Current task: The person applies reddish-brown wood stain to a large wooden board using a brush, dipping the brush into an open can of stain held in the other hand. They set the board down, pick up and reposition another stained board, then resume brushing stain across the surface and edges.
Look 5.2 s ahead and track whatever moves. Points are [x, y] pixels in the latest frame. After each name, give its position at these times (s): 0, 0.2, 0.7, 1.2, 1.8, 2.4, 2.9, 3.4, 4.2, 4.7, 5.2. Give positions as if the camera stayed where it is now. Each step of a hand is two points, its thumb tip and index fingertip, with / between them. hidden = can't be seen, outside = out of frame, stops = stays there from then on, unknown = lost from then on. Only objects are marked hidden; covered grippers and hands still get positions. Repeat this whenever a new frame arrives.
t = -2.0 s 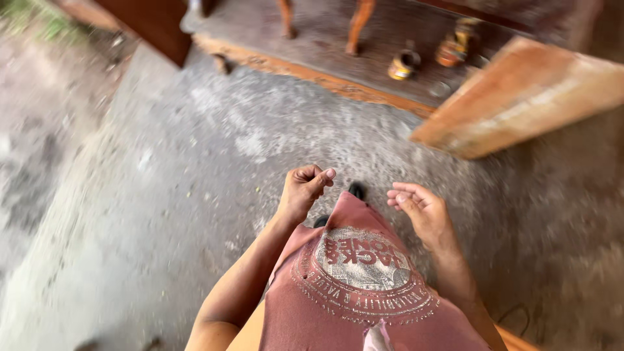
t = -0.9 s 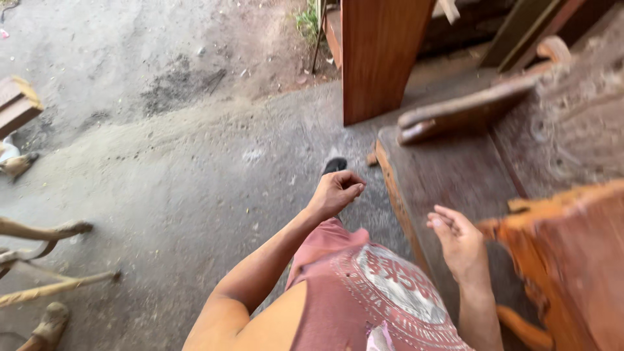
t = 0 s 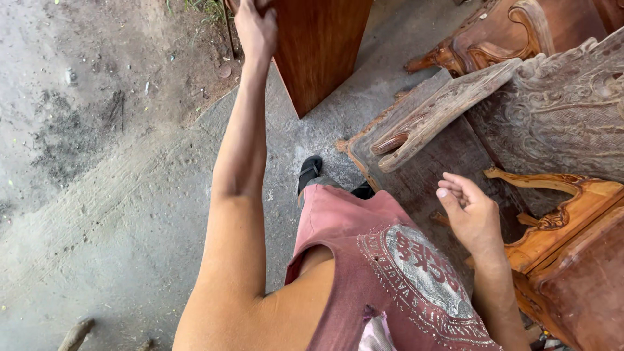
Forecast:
large reddish-brown wooden board: [320, 49] [355, 51] [418, 126] [415, 135] [458, 201] [513, 259] [510, 235] [491, 247] [539, 263] stops
open yellow can of stain: hidden hidden hidden hidden hidden hidden hidden hidden hidden [471, 349] [486, 309]
thin black-handled knife: hidden hidden hidden hidden hidden hidden hidden hidden hidden outside [526, 336]
left hand: [275, 2]/outside [317, 65]/[315, 68] [396, 191]/[396, 174] [364, 189]/[363, 167] [345, 173]/[351, 170] [499, 306]/[500, 299] [509, 291]/[498, 300] [521, 308]/[503, 304] [493, 328]/[543, 313] [511, 333]/[554, 323] outside/[608, 348]
right hand: [442, 191]/[447, 174] [437, 168]/[440, 157] [422, 141]/[423, 139] [421, 167]/[426, 166] [531, 273]/[532, 256] outside outside outside [541, 317]/[538, 312] outside unknown

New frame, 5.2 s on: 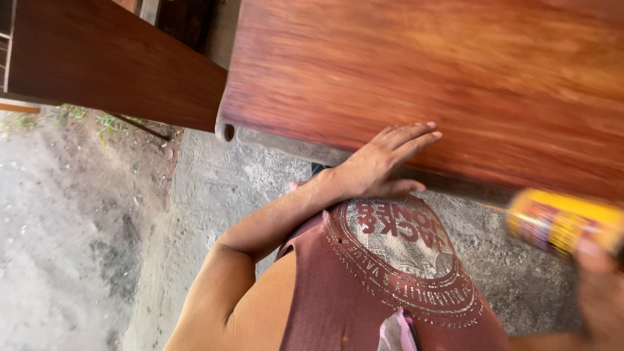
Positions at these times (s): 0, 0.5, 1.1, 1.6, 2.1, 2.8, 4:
open yellow can of stain: [437, 187] [306, 95] [303, 92] [297, 88] [292, 87] [290, 87] [296, 87]
thin black-handled knife: [479, 184] [336, 81] [326, 87] [318, 91] [381, 0] outside outside
left hand: [419, 193]/[435, 132] [314, 123]/[280, 69] [314, 116]/[283, 62] [306, 115]/[269, 61] [301, 115]/[268, 63] [306, 112]/[266, 62] [306, 114]/[272, 62]

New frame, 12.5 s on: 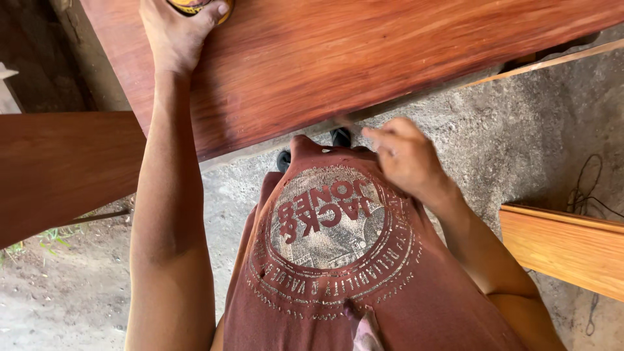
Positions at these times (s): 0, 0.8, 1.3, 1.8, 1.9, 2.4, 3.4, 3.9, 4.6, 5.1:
open yellow can of stain: [200, 7] [300, 94] [348, 113] [306, 82] [300, 90] [303, 94] [297, 98] [309, 91] [264, 152] [197, 191]
thin black-handled knife: [356, 129] [392, 112] [381, 103] [483, 33] [473, 34] [470, 31] outside outside outside outside
left hand: [218, 10]/outside [297, 119]/[277, 58] [349, 142]/[341, 74] [336, 107]/[288, 64] [330, 110]/[284, 73] [337, 114]/[286, 78] [330, 117]/[280, 84] [342, 111]/[287, 74] [304, 155]/[235, 146] [237, 188]/[164, 188]
right hand: [385, 133]/[374, 118] [425, 131]/[417, 111] [406, 121]/[406, 107] [495, 68]/[497, 45] [487, 61]/[488, 41] [483, 61]/[483, 41] [558, 14]/outside [549, 8]/outside [434, 12]/outside outside

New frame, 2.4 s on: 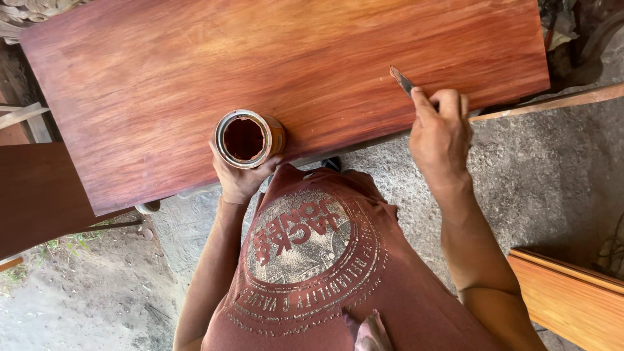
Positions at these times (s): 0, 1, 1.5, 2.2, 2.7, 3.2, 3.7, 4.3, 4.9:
open yellow can of stain: [248, 138] [244, 141] [254, 135] [205, 189] [150, 219] [123, 223] [134, 221] [136, 221] [139, 218]
thin black-handled knife: [405, 84] [503, 32] [489, 29] [345, 58] [278, 13] outside [151, 102] [149, 118] [175, 122]
left hand: [282, 156]/[232, 125] [277, 158]/[229, 129] [286, 154]/[234, 121] [242, 193]/[179, 184] [185, 218]/[123, 215] [155, 221]/[99, 219] [163, 216]/[110, 221] [165, 215]/[112, 219] [168, 215]/[114, 216]
right hand: [420, 111]/[417, 93] [506, 65]/[511, 48] [491, 60]/[488, 44] [360, 70]/[351, 58] [296, 23]/[286, 10] [308, 7]/outside [169, 102]/[155, 99] [164, 101]/[153, 104] [198, 130]/[182, 127]

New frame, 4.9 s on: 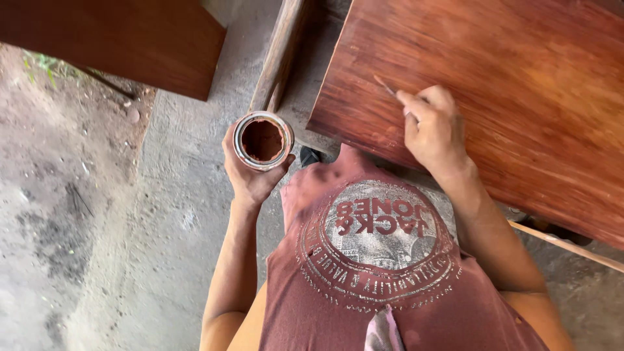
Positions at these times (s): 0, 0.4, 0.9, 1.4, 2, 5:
large reddish-brown wooden board: [483, 107] [483, 107] [483, 107] [483, 107] [483, 107] outside
open yellow can of stain: [263, 140] [262, 141] [428, 169] [549, 268] hidden [538, 225]
thin black-handled knife: [390, 91] [414, 118] [477, 154] [587, 263] hidden outside
left hand: [293, 157]/[241, 122] [293, 160]/[240, 120] [408, 192]/[430, 132] [504, 272]/[582, 246] [428, 164]/[454, 138] unknown
right hand: [404, 114]/[394, 101] [426, 131]/[422, 117] [451, 189]/[473, 158] [528, 276]/[572, 262] [488, 205]/[512, 216] outside

